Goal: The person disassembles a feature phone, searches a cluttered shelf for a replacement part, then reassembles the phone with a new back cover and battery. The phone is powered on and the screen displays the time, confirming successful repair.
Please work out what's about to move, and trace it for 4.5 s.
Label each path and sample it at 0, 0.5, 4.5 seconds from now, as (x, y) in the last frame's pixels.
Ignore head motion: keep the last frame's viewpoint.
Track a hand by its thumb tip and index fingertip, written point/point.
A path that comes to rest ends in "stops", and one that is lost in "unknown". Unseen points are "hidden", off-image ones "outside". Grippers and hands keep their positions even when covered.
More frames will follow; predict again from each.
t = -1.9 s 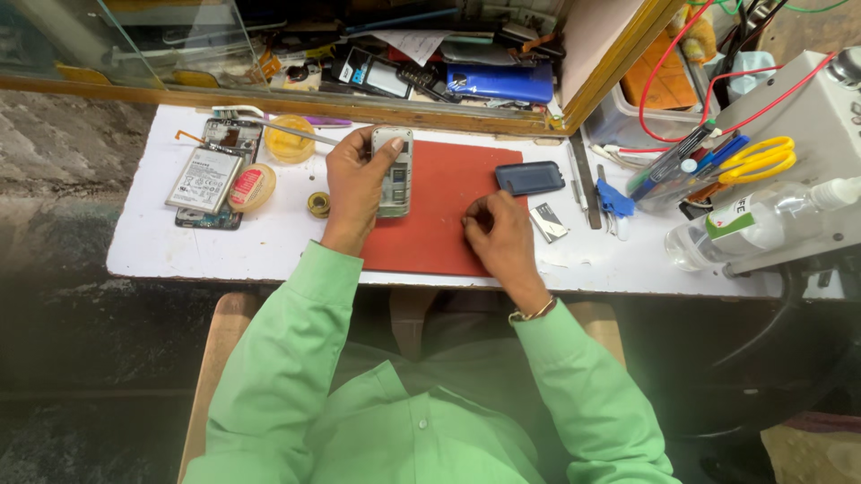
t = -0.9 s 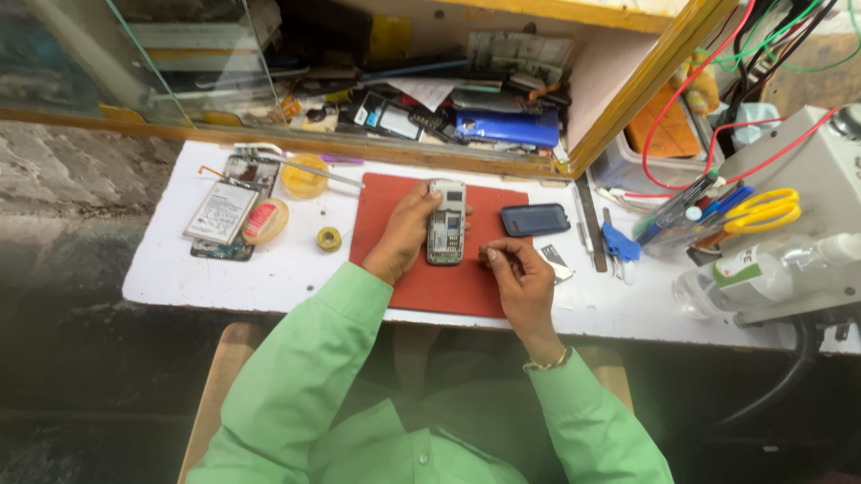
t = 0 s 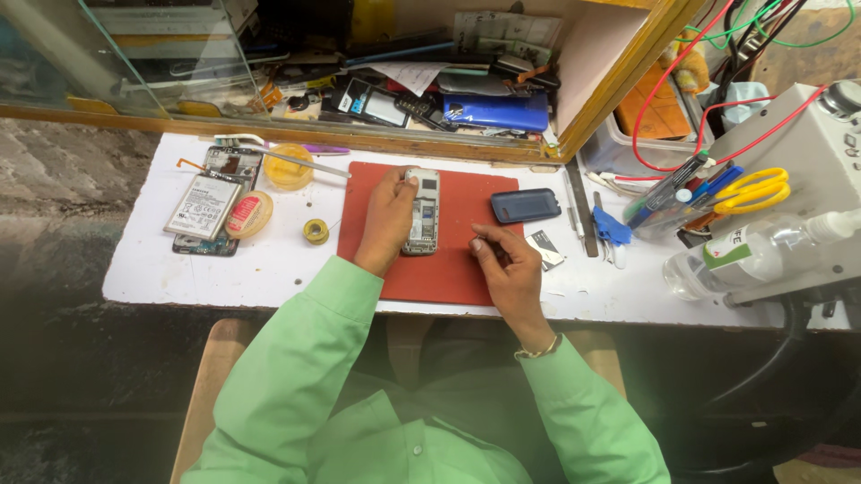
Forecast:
opened silver feature phone: (422, 211) (416, 222) (400, 268)
right hand: (477, 244)/(476, 227) (454, 253)/(451, 244) outside

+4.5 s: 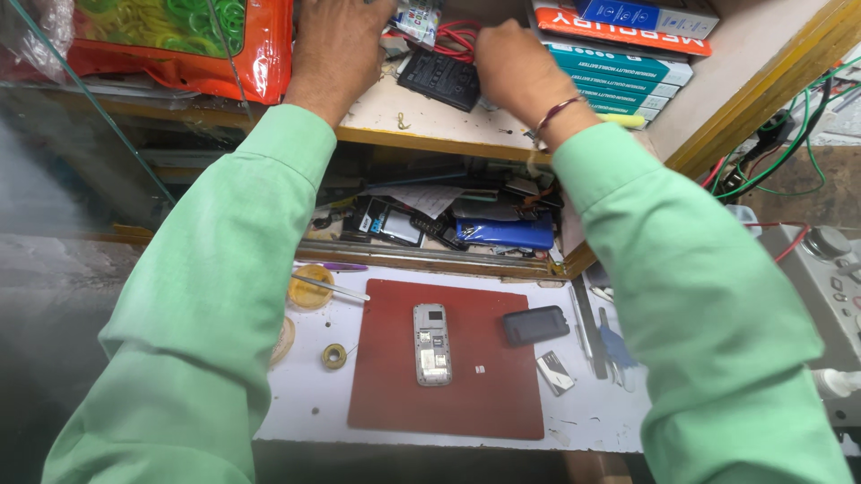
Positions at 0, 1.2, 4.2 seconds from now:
stack of teal battery boxes: (622, 67) (622, 67) (601, 40)
colourful plastic packet: hidden (430, 31) outside
right hand: (492, 66)/(492, 59) (510, 84)/(540, 65) unknown

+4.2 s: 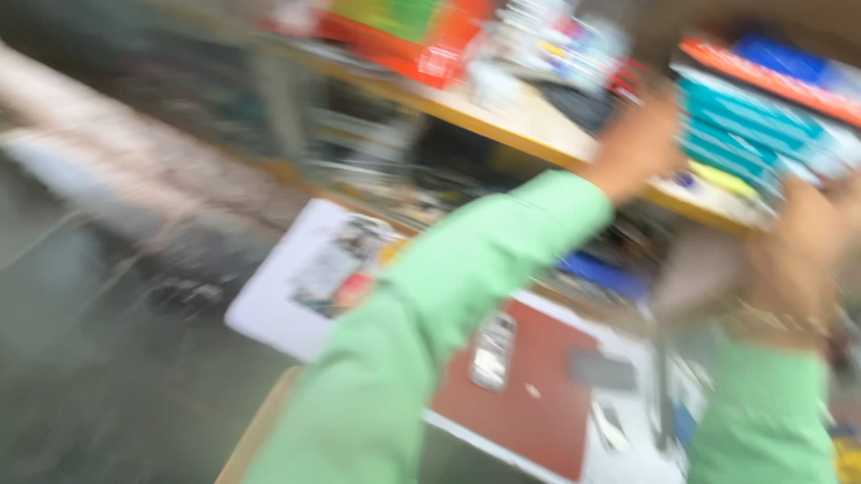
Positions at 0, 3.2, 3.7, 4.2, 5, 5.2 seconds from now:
stack of teal battery boxes: (753, 128) hidden (725, 139) (724, 187) stops
glossy blue phone back panel: (601, 274) (601, 274) (601, 274) (601, 274) (586, 263) (599, 229)
white paper slip: (537, 225) (537, 225) (537, 225) (537, 225) (537, 225) (527, 195)

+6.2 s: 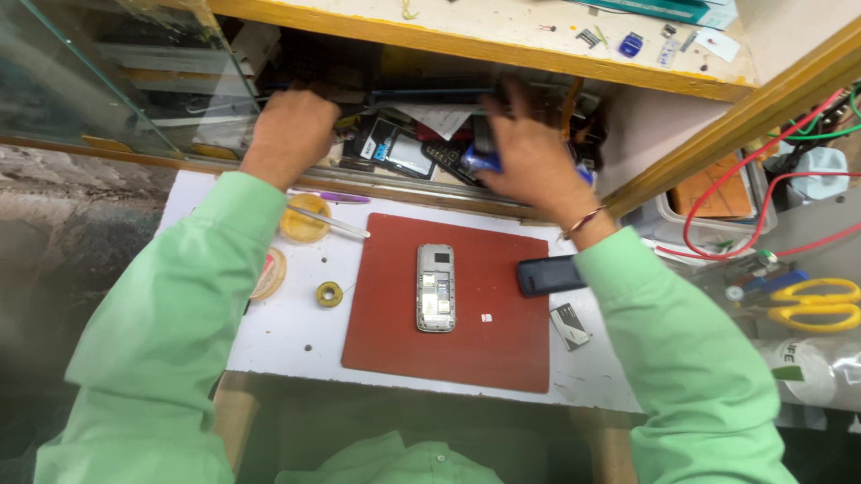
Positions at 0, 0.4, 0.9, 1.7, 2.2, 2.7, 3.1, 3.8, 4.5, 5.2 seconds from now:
glossy blue phone back panel: (518, 164) (541, 201) stops
red SIM holder card: hidden hidden hidden (365, 124) (411, 103) (364, 112) (387, 93) (346, 135) stops
red and white SIM holder card: hidden hidden hidden hidden (437, 105) (445, 123) (414, 94) hidden hidden hidden
yellow rubber band: hidden hidden hidden hidden (436, 102) (467, 106) (419, 84) hidden hidden (409, 121)
white paper slip: (441, 118) (453, 101) (471, 117) stops
left hand: (332, 136)/(328, 128) (330, 102)/(329, 88) (326, 87)/(323, 79) (321, 186)/(320, 184) (392, 134)/(382, 123) (353, 121)/(357, 124) (368, 97)/(365, 101) (407, 137)/(409, 133) (418, 138)/(412, 126) (397, 133)/(394, 131)
right hand: (484, 165)/(486, 106) (385, 146)/(382, 135) (359, 146)/(374, 131) (391, 133)/(395, 128) (432, 116)/(428, 130) (460, 124)/(448, 132) (415, 102)/(411, 113) (433, 144)/(437, 140) (446, 136)/(453, 127) (445, 142)/(448, 128)

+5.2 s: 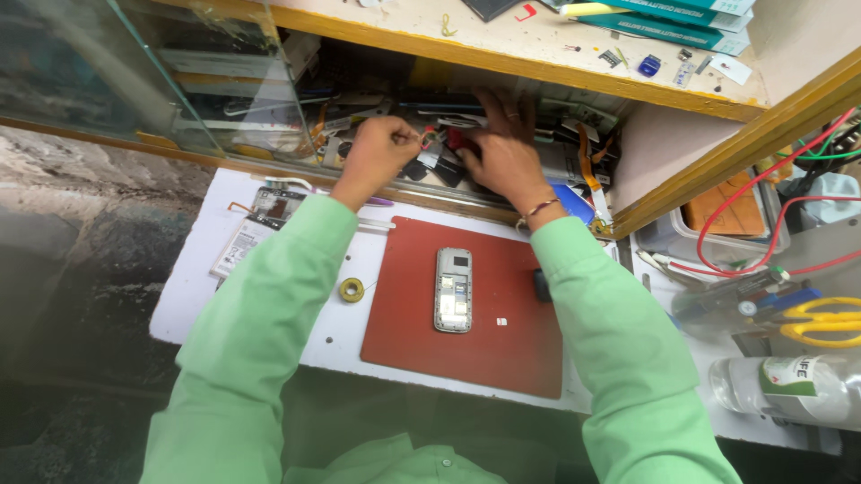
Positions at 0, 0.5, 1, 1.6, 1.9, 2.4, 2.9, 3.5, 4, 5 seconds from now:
glossy blue phone back panel: (570, 203) (570, 203) (570, 203) (570, 203) (560, 198) (555, 186) (545, 168) (554, 130) (517, 127) (486, 117)
small red SIM adapter: (428, 136) (425, 126) (489, 131) hidden hidden hidden hidden hidden hidden hidden
yellow rubber band: (429, 134) (423, 137) (402, 126) hidden hidden hidden hidden hidden hidden hidden
white paper slip: (496, 134) (496, 134) (496, 134) (496, 134) (477, 119) (452, 100) hidden hidden (429, 101) (403, 79)
red phone housing: (460, 138) (460, 138) (460, 138) (460, 138) (460, 138) (460, 138) (460, 138) (460, 138) (503, 205) (366, 106)
left hand: (418, 145)/(415, 144) (416, 138)/(417, 140) (395, 131)/(394, 129) (444, 143)/(435, 126) (491, 177)/(521, 141) (479, 105)/(501, 81) (484, 132)/(510, 98) (481, 97)/(497, 75) (478, 182)/(509, 176) (391, 145)/(431, 127)
right hand: (462, 156)/(466, 143) (457, 141)/(455, 125) (490, 129)/(490, 118) (552, 180)/(552, 163) (536, 243)/(550, 200) (555, 188)/(548, 158) (555, 195)/(562, 170) (573, 140)/(574, 107) (537, 126)/(535, 101) (496, 180)/(489, 149)

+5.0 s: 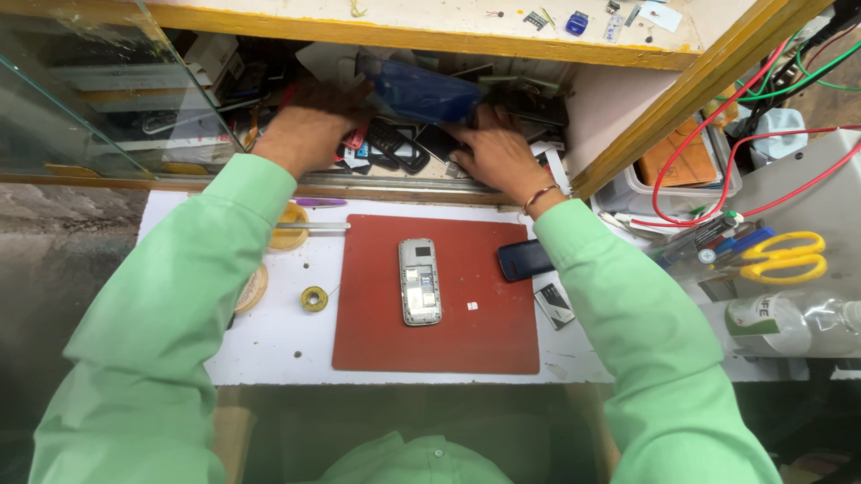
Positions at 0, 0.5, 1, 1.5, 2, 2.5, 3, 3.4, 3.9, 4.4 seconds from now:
glossy blue phone back panel: (424, 91) (346, 92) (363, 133) (364, 136) (357, 147) (357, 147) (357, 147) hidden hidden hidden
folded red SIM holder card: hidden hidden hidden hidden hidden (483, 115) (466, 115) (445, 107) (413, 101) (439, 135)
black flex cable strip: hidden hidden hidden hidden hidden hidden hidden hidden (404, 93) (446, 105)
white paper slip: (336, 62) (346, 60) (372, 84) (372, 84) (372, 84) (380, 77) hidden hidden hidden hidden
mint green phone back cover: hidden (428, 98) (404, 94) (404, 94) (376, 89) (386, 96) hidden hidden hidden hidden
red phone housing: (293, 97) (282, 114) stops
left hand: (337, 135)/(376, 110) (388, 106)/(395, 94) (392, 155)/(385, 132) (394, 156)/(389, 130) (464, 134)/(465, 132) (479, 139)/(465, 108) (445, 117)/(450, 113) (423, 104)/(430, 106) (394, 106)/(392, 111) (427, 145)/(425, 147)
right hand: (453, 156)/(441, 126) (514, 151)/(507, 101) (519, 118)/(520, 86) (525, 91)/(542, 46) (522, 95)/(538, 54) (513, 97)/(526, 65) (516, 98)/(533, 68) (522, 100)/(539, 63) (514, 146)/(507, 88) (462, 136)/(455, 132)

